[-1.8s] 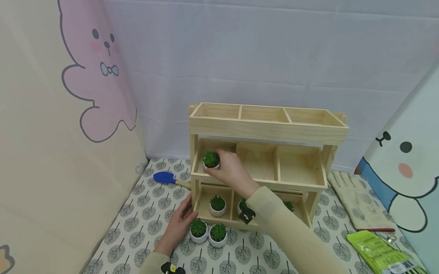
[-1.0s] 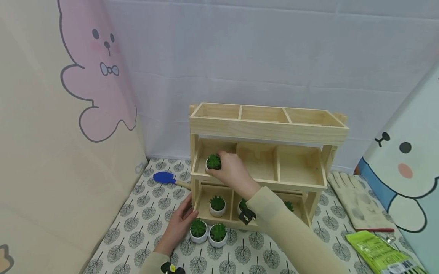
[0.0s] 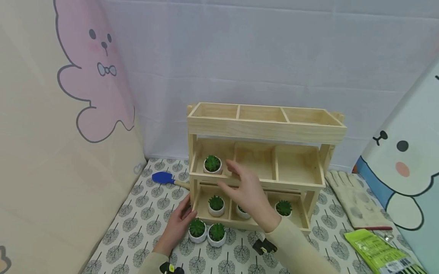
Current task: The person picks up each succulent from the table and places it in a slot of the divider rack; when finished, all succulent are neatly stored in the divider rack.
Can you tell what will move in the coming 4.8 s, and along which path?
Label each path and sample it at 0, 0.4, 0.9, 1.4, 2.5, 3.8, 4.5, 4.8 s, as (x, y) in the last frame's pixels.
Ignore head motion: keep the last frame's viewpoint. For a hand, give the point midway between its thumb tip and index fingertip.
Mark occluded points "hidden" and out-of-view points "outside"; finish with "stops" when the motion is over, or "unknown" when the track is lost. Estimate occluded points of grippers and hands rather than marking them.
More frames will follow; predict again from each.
green succulent in white pot: (217, 234) (217, 234) (217, 234) (217, 234) (217, 234) (219, 235) (228, 235) (233, 231)
right hand: (220, 172) (222, 189) (223, 213) (225, 226) (214, 233) (215, 235) (224, 234) (231, 231)

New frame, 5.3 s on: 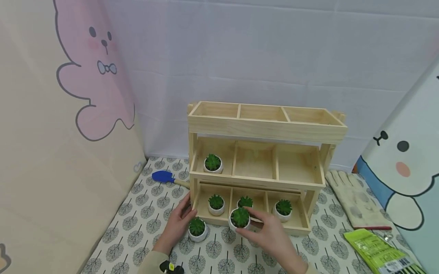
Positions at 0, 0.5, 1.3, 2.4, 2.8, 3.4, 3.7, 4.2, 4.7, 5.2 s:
green succulent in white pot: (239, 219) (246, 202) (254, 165) (249, 162) (251, 163) (250, 165) stops
right hand: (238, 219) (245, 202) (253, 167) (247, 162) (249, 163) (252, 163) (253, 166) (258, 172) (255, 193) (236, 217)

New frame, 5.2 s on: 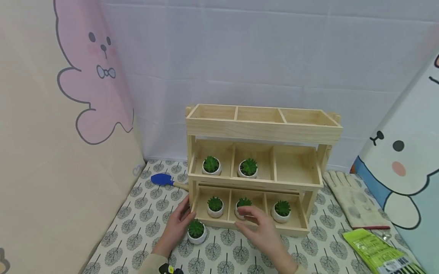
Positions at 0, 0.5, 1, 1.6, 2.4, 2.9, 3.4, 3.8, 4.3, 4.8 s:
green succulent in white pot: (196, 231) (196, 231) (196, 231) (196, 231) (193, 233) (193, 232) (193, 233) (195, 235) (203, 239) (215, 239)
right hand: (235, 218) (220, 229) (211, 235) (203, 234) (192, 233) (189, 232) (188, 232) (190, 234) (199, 237) (210, 236)

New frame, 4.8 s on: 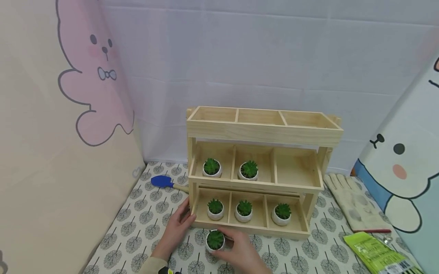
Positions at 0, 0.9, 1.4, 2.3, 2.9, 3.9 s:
green succulent in white pot: (215, 241) (248, 219) (267, 205) (295, 170) stops
right hand: (210, 239) (245, 218) (264, 205) (295, 170) (293, 166) (293, 166)

